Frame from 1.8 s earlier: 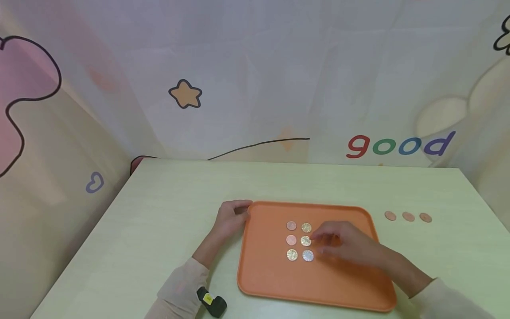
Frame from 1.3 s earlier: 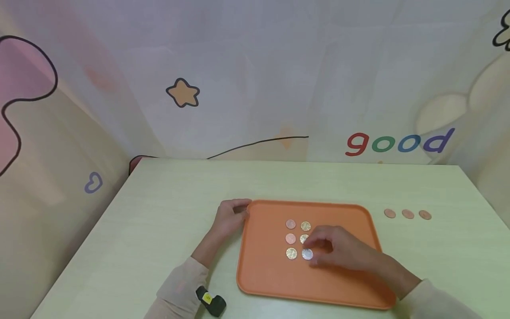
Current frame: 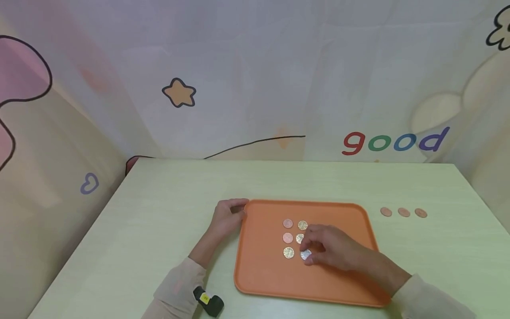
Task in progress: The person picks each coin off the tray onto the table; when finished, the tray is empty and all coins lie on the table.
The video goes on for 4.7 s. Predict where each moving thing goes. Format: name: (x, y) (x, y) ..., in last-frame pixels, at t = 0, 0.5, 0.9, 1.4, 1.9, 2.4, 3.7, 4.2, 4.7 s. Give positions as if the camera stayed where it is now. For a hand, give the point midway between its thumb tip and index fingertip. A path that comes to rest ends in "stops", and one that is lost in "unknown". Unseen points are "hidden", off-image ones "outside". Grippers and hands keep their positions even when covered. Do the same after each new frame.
silver coin: (306, 254) (306, 254) (307, 253) (309, 255) (313, 246) (326, 236) (382, 220) (398, 225) (398, 229)
right hand: (302, 252) (302, 253) (301, 254) (304, 253) (308, 243) (321, 232) (373, 217) (389, 221) (392, 225)

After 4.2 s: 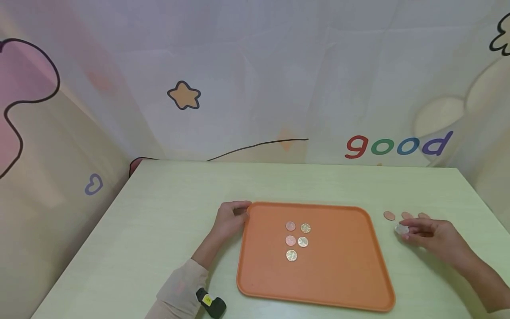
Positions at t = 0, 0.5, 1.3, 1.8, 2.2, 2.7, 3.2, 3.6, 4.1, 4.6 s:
right hand: (392, 224) (395, 228) (389, 226) (386, 227) (387, 226) (391, 225) (356, 231) (327, 238) (308, 238) (301, 238)

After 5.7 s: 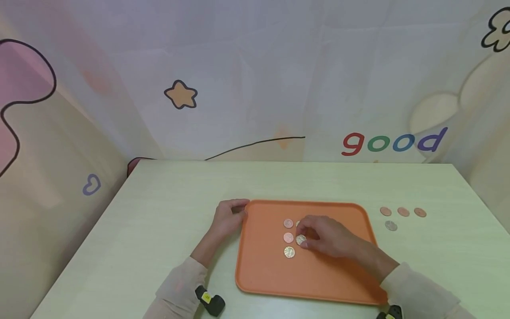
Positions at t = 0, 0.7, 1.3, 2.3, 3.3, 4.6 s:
gold coin: (301, 240) (303, 240) (304, 241) (321, 237) (358, 225) (412, 228)
right hand: (299, 235) (298, 238) (300, 239) (316, 236) (351, 221) (404, 226)

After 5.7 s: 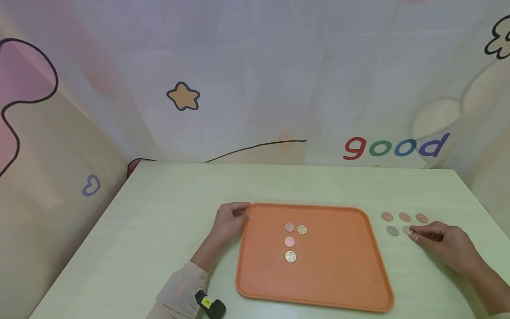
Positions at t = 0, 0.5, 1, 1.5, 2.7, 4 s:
right hand: (403, 228) (403, 227) (406, 226) (389, 231) (307, 228) (300, 227)

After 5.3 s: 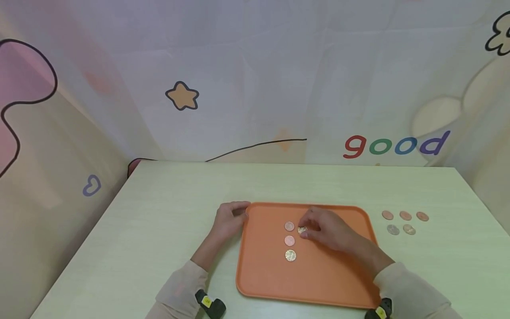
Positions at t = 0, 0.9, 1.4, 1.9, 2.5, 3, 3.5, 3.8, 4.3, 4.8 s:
gold coin: (302, 230) (304, 232) (309, 236) (308, 236) (309, 236) (310, 236) (313, 236) (316, 235) (319, 236) (325, 229)
right hand: (300, 227) (301, 227) (302, 233) (305, 234) (306, 232) (305, 234) (308, 234) (310, 233) (312, 234) (318, 227)

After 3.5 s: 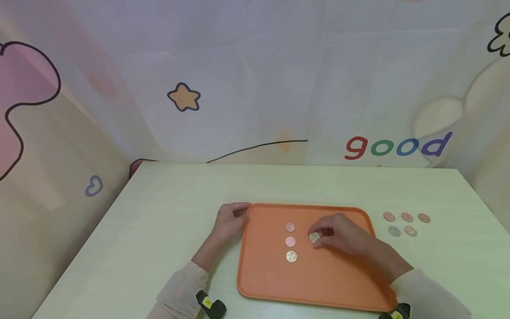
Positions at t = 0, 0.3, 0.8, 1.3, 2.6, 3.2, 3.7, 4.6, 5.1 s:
gold coin: (314, 237) (317, 237) (320, 237) (326, 230) (372, 221) (405, 220) (435, 230) (431, 231) (431, 230)
right hand: (309, 235) (311, 234) (313, 235) (319, 228) (364, 219) (393, 220) (421, 225) stops

